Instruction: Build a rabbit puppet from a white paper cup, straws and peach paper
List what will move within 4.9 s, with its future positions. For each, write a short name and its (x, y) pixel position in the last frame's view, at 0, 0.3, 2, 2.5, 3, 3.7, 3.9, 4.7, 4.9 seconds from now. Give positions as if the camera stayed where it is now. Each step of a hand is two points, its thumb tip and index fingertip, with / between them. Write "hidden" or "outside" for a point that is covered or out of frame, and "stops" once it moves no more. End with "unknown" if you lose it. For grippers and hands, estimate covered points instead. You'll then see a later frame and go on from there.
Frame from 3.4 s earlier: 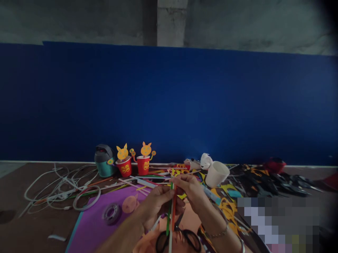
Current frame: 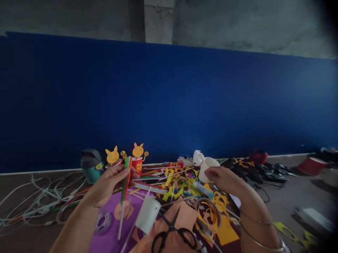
bundle of green, orange and white straws: (126, 184) (125, 184) (115, 180) (142, 188) (143, 187) (148, 186) stops
roll of clear tape: (103, 223) (103, 223) (143, 176) (156, 183) (156, 183) (158, 185) stops
left hand: (132, 169)/(134, 171) (131, 168)/(133, 170) (119, 165)/(123, 166) (152, 183)/(157, 191) (151, 181)/(157, 186) (150, 188)/(156, 186) (151, 190)/(157, 187) stops
right hand: (209, 173)/(206, 176) (205, 170)/(202, 173) (145, 180)/(141, 179) (159, 178)/(153, 188) (161, 177)/(158, 187) (160, 181)/(157, 191) stops

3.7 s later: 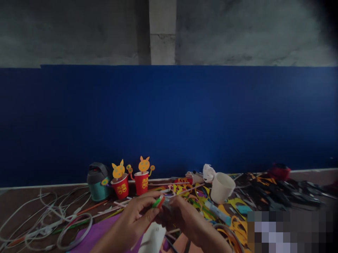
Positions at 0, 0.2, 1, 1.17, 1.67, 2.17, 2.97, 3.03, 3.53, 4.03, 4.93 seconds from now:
bundle of green, orange and white straws: (156, 207) (157, 207) (157, 208) (157, 208) (158, 208) (155, 206) (155, 212) (155, 214) (156, 217) (153, 221) (152, 219)
left hand: (159, 211)/(165, 208) (160, 212)/(165, 209) (160, 209)/(167, 209) (161, 210)/(167, 210) (160, 212)/(165, 214) (160, 209)/(167, 214) (162, 212)/(167, 220) (161, 210)/(166, 220) (164, 214)/(170, 221) (160, 208)/(165, 217) (162, 205)/(169, 207)
right hand: (169, 202)/(166, 214) (170, 203)/(164, 214) (170, 202)/(165, 214) (170, 204)/(165, 213) (170, 210)/(164, 219) unknown

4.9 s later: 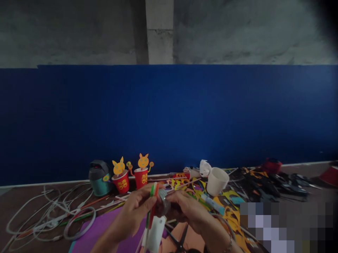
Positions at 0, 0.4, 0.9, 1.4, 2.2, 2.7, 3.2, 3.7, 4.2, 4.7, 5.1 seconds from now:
bundle of green, orange and white straws: (151, 208) (155, 201) (156, 201) (154, 199) (161, 200) (165, 205) (151, 199) (150, 195) (153, 191) (152, 186) (156, 189)
roll of clear tape: (163, 202) (163, 199) (165, 199) (163, 198) (161, 191) (164, 193) (161, 190) (162, 186) (160, 188) (161, 189) (159, 192)
white paper cup with holes: (154, 233) (154, 233) (154, 233) (154, 233) (154, 233) (154, 233) (168, 236) (184, 247) stops
left hand: (160, 196)/(166, 198) (160, 199)/(164, 205) (162, 199)/(166, 206) (159, 196)/(162, 204) (158, 200)/(166, 197) (161, 205)/(169, 204) (155, 191)/(161, 189) (155, 190)/(160, 191) (154, 191)/(160, 192) (151, 188)/(154, 185) (152, 192)/(155, 187)
right hand: (169, 199)/(172, 211) (168, 196)/(172, 205) (169, 197)/(173, 204) (171, 203)/(167, 204) (167, 190)/(167, 199) (170, 193)/(173, 201) (171, 188)/(171, 196) (163, 189)/(163, 192) (161, 192)/(162, 198) (161, 195)/(161, 195) (159, 197)/(161, 201)

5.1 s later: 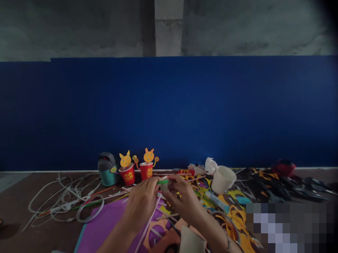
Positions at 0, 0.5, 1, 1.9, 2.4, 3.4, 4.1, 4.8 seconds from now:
bundle of green, orange and white straws: (161, 183) (158, 182) (156, 186) (156, 193) (161, 199) (153, 199) (157, 199) (159, 192)
left hand: (157, 185)/(160, 181) (161, 182)/(162, 188) (164, 184)/(164, 192) (166, 184)/(167, 190) (172, 192)/(173, 198) (164, 191)/(165, 196) (165, 192)/(168, 196) (169, 191)/(169, 198)
right hand: (165, 191)/(166, 195) (171, 186)/(171, 186) (169, 189)/(168, 188) (177, 186)/(172, 186) (175, 183)/(172, 184) (172, 206)/(169, 211) (170, 206)/(166, 211) (171, 187)/(170, 189)

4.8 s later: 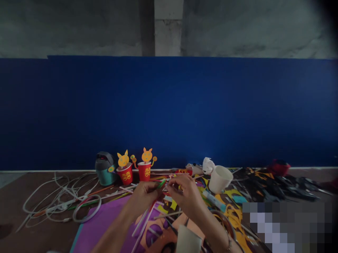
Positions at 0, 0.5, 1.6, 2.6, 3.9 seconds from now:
bundle of green, orange and white straws: (157, 192) (157, 191) (160, 191) (160, 192) (160, 182)
roll of clear tape: hidden hidden hidden (170, 203) (164, 193)
left hand: (166, 191)/(167, 197) (166, 192)/(169, 195) (165, 196)/(170, 201) (158, 197)/(164, 186) (158, 184)/(163, 181)
right hand: (168, 186)/(168, 189) (169, 186)/(168, 189) (167, 187)/(170, 191) (170, 191)/(166, 191) (174, 186)/(165, 179)

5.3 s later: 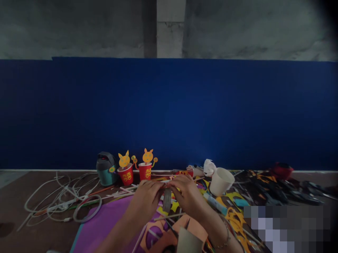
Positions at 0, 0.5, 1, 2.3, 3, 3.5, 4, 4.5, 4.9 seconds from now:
bundle of green, orange and white straws: (164, 184) (155, 184) (156, 184) (160, 184) (159, 191) (161, 185) (162, 183) (158, 181) (160, 182)
roll of clear tape: (167, 200) (163, 188) (164, 186) (168, 185) (166, 184) (166, 186) (163, 189) (163, 190) (166, 188)
left hand: (160, 190)/(167, 186) (156, 181)/(161, 179) (157, 182)/(161, 180) (162, 184)/(161, 193) (164, 185)/(165, 191) (159, 191)/(163, 178) (160, 193)/(164, 179) (159, 185)/(162, 180) (164, 184)/(166, 179)
right hand: (172, 187)/(167, 188) (163, 190)/(167, 192) (166, 186)/(169, 195) (167, 186)/(175, 198) (170, 186)/(173, 195) (165, 189)/(172, 195) (163, 196)/(164, 199) (163, 197)/(161, 198) (167, 193)/(168, 198)

